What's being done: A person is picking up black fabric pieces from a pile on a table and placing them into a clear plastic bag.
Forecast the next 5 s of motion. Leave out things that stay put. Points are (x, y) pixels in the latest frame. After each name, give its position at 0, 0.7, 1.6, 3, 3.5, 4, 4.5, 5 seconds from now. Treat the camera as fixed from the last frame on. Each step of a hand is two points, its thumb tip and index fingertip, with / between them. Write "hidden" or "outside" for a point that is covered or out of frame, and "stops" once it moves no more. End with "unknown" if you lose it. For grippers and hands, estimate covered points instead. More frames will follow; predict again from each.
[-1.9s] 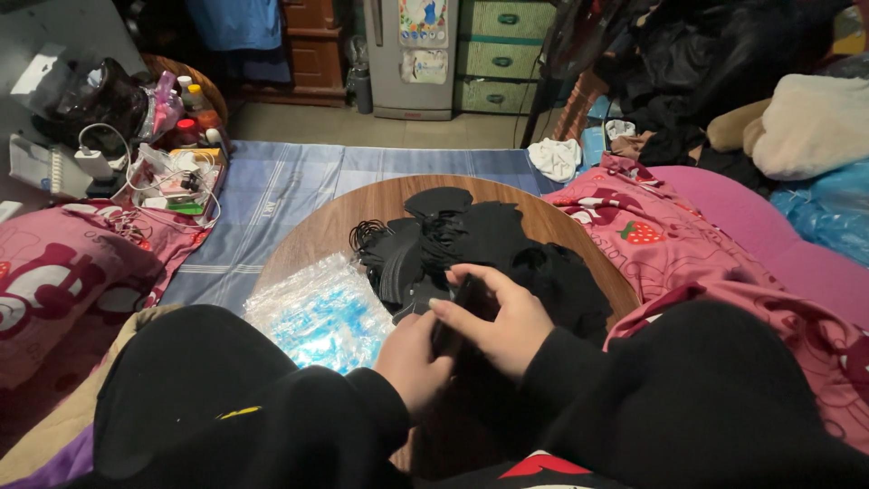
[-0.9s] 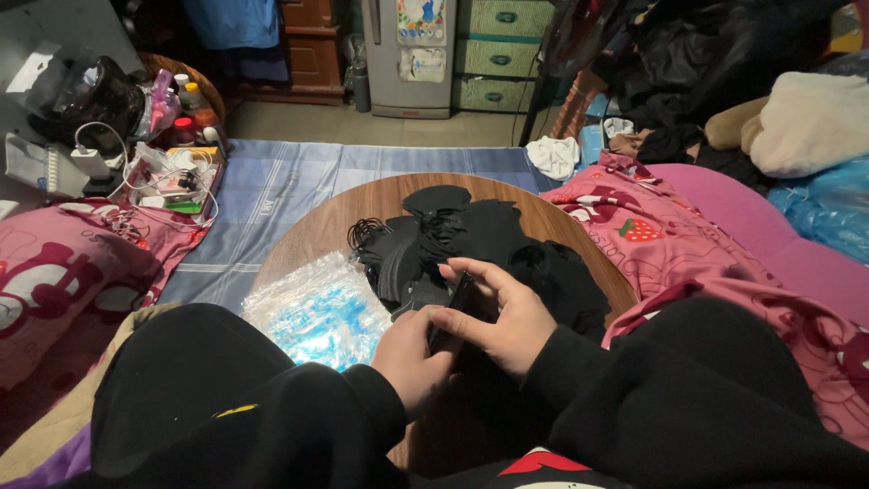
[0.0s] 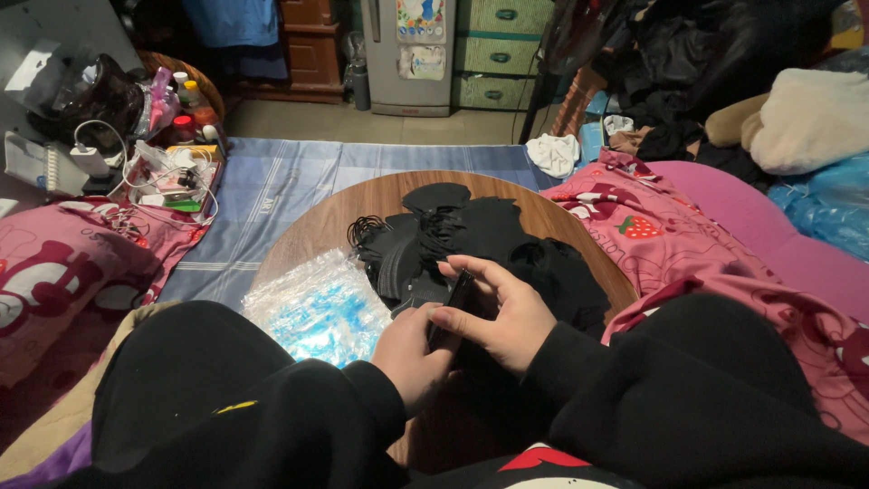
stack of black fabric masks: (452, 310) (432, 299) (396, 280) (458, 322) (458, 322) (455, 315) (453, 325) (394, 286)
left hand: (448, 341)/(451, 328) (435, 305)/(441, 321) (411, 286)/(415, 303) (449, 290)/(481, 320) (465, 309)/(477, 339) (461, 328)/(467, 348) (459, 340)/(456, 358) (412, 262)/(412, 303)
right hand: (444, 321)/(450, 265) (487, 297)/(495, 269) (508, 332)/(502, 305) (488, 274)/(491, 269) (474, 284)/(475, 279) (470, 284)/(471, 257) (448, 319)/(437, 277) (481, 305)/(487, 278)

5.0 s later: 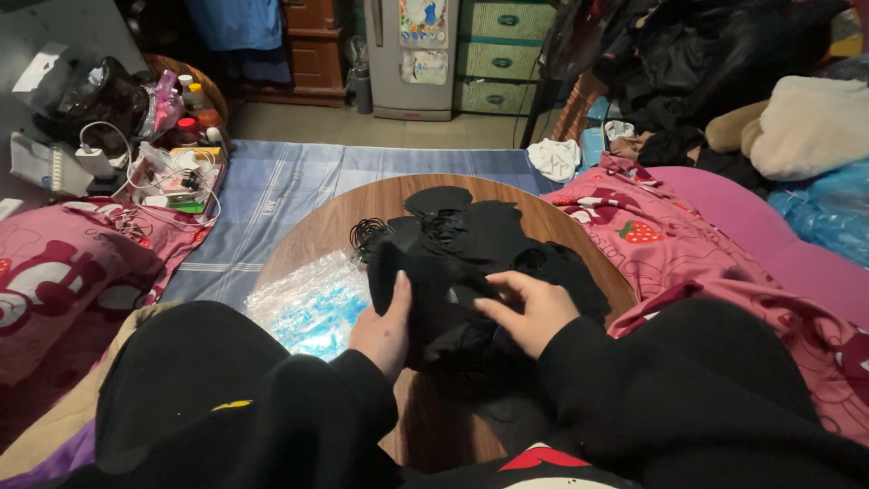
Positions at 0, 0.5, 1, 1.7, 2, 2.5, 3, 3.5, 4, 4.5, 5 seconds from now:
stack of black fabric masks: (396, 288) (400, 289) (402, 292) (390, 277) (421, 290) (444, 308) (386, 284) (430, 306) (471, 335) stops
black fabric mask: hidden (533, 311) (515, 315) (520, 299) (487, 344) (485, 335) (469, 309) (495, 316) hidden hidden hidden
left hand: (414, 264)/(414, 305) (408, 259)/(404, 296) (415, 264)/(409, 299) (401, 262)/(400, 286) (423, 328)/(426, 303) (450, 329)/(450, 338) (423, 280)/(411, 308) (445, 299)/(453, 325) (475, 321)/(482, 350) stops
right hand: (482, 307)/(488, 281) (536, 302)/(594, 269) (528, 317)/(567, 294) (523, 248)/(539, 242) (474, 322)/(470, 304) (487, 324)/(485, 282) (497, 292)/(510, 274) (509, 266)/(508, 252) (482, 292)/(481, 272) (490, 276)/(490, 267) (476, 287)/(478, 277)

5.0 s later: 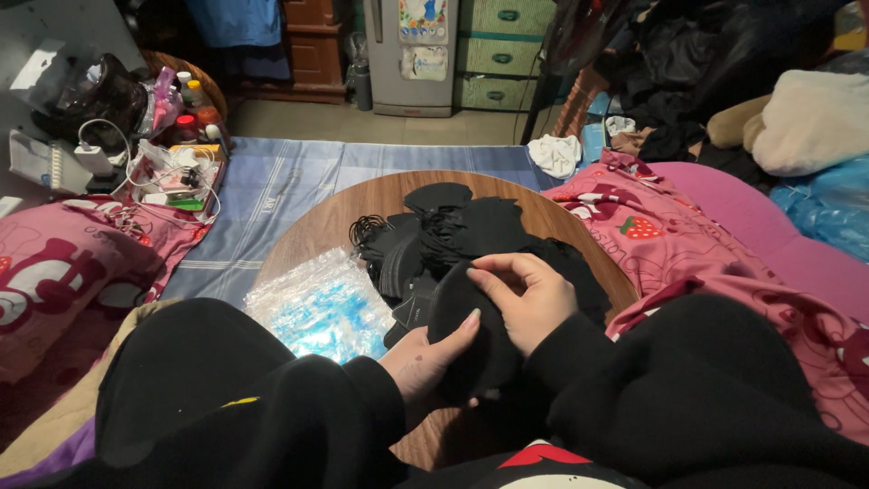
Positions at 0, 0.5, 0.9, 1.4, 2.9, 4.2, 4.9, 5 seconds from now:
stack of black fabric masks: (470, 329) (460, 319) (455, 321) (438, 294) (407, 285) (428, 284) (407, 287) (414, 290)
black fabric mask: hidden hidden hidden hidden (524, 297) (485, 331) (464, 260) (468, 267)
left hand: (476, 313)/(489, 342) (470, 316)/(477, 337) (466, 335)/(460, 352) (443, 290)/(442, 326) (419, 266)/(409, 300) (448, 297)/(431, 305) (450, 254)/(429, 289) (451, 265)/(441, 293)
right hand: (478, 281)/(480, 271) (468, 292)/(472, 266) (449, 308)/(435, 280) (481, 311)/(482, 268) (534, 336)/(559, 312) (489, 304)/(482, 292) (506, 267)/(516, 251) (503, 266)/(514, 252)

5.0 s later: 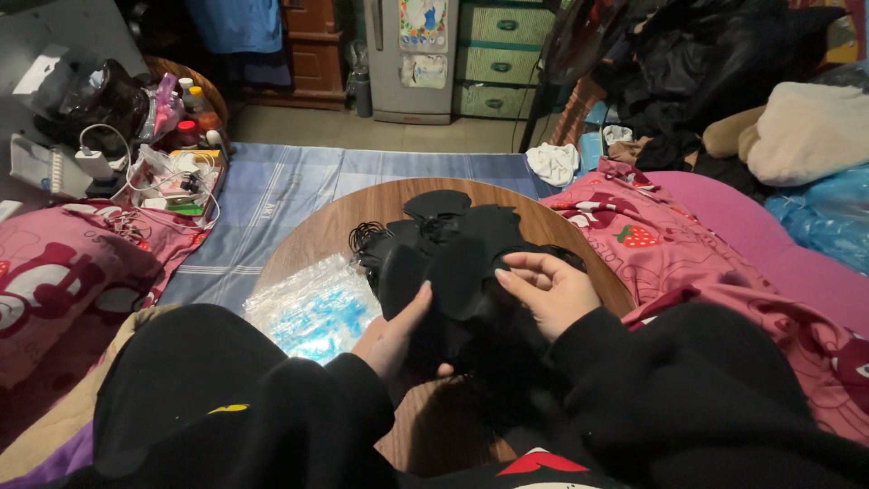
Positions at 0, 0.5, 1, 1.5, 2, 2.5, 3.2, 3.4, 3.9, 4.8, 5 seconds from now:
stack of black fabric masks: (410, 299) (432, 313) (457, 333) (459, 334) (483, 316) (481, 321) (484, 320) (483, 319) (484, 318) (494, 313) (494, 315)
black fabric mask: (464, 276) (486, 297) hidden hidden hidden hidden hidden hidden hidden hidden hidden
clear plastic bag: hidden hidden hidden hidden (334, 323) (335, 324) (332, 322) (332, 323) (326, 312) (440, 298) (442, 306)
left hand: (446, 275)/(437, 302) (456, 298)/(456, 316) (465, 315)/(473, 331) (467, 323)/(475, 347) (341, 280)/(309, 291) (286, 307)/(287, 314) (309, 320)/(287, 328) (309, 320)/(287, 328) (292, 282)/(284, 290) (399, 283)/(386, 222) (405, 292)/(399, 248)
right hand: (499, 276)/(510, 261) (506, 269)/(523, 257) (473, 303)/(465, 278) (474, 308)/(474, 304) (497, 287)/(503, 299) (491, 294)/(500, 306) (490, 295)/(500, 305) (490, 297)/(500, 305) (493, 296)/(498, 301) (503, 275)/(511, 298) (498, 279)/(510, 303)

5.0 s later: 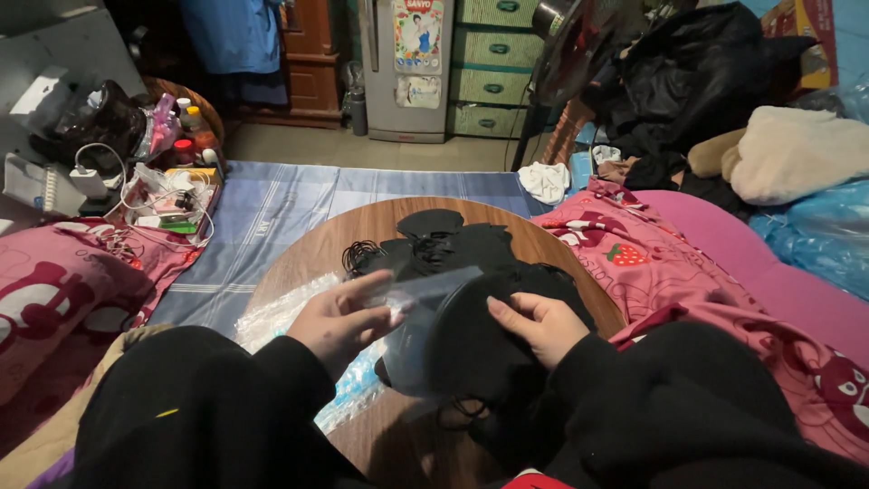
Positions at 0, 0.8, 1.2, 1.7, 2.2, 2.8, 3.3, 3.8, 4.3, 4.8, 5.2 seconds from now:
stack of black fabric masks: (481, 337) (479, 358) (480, 342) (458, 357) (464, 353) (476, 348) (473, 340) (464, 326) (466, 337) (457, 323) (452, 298)
clear plastic bag: (428, 329) (422, 351) (430, 285) (452, 317) (450, 299) (449, 294) (437, 289) (473, 316) (488, 335) (467, 315) (445, 291)
left hand: (391, 315)/(386, 271) (385, 301)/(406, 321) (344, 252)/(376, 261) (425, 302)/(438, 314) (439, 318)/(448, 287) (477, 361)/(484, 329) (462, 339)/(480, 312) (535, 403)/(550, 370) (414, 317)/(404, 310) (421, 303)/(420, 312) (436, 318)/(449, 326)
right hand: (484, 302)/(495, 325) (480, 337)/(489, 343) (495, 316)/(500, 306) (456, 346)/(454, 334) (472, 317)/(469, 324) (503, 292)/(492, 312) (486, 310)/(470, 302) (495, 309)/(485, 299) (495, 302)/(487, 297) (500, 292)/(492, 292) (486, 305)/(468, 305)

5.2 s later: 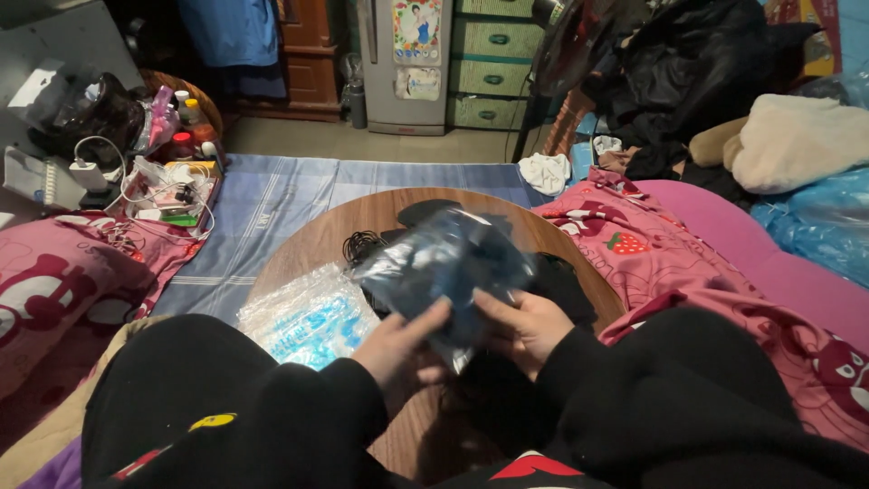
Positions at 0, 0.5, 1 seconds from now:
stack of black fabric masks: (455, 285) (472, 305) (502, 279)
clear plastic bag: (448, 278) (472, 297) (496, 276)
left hand: (440, 305)/(452, 313) (428, 301)/(439, 330) (460, 334)/(466, 360)
right hand: (489, 292)/(471, 293) (502, 286)/(489, 286) (574, 270)/(567, 271)

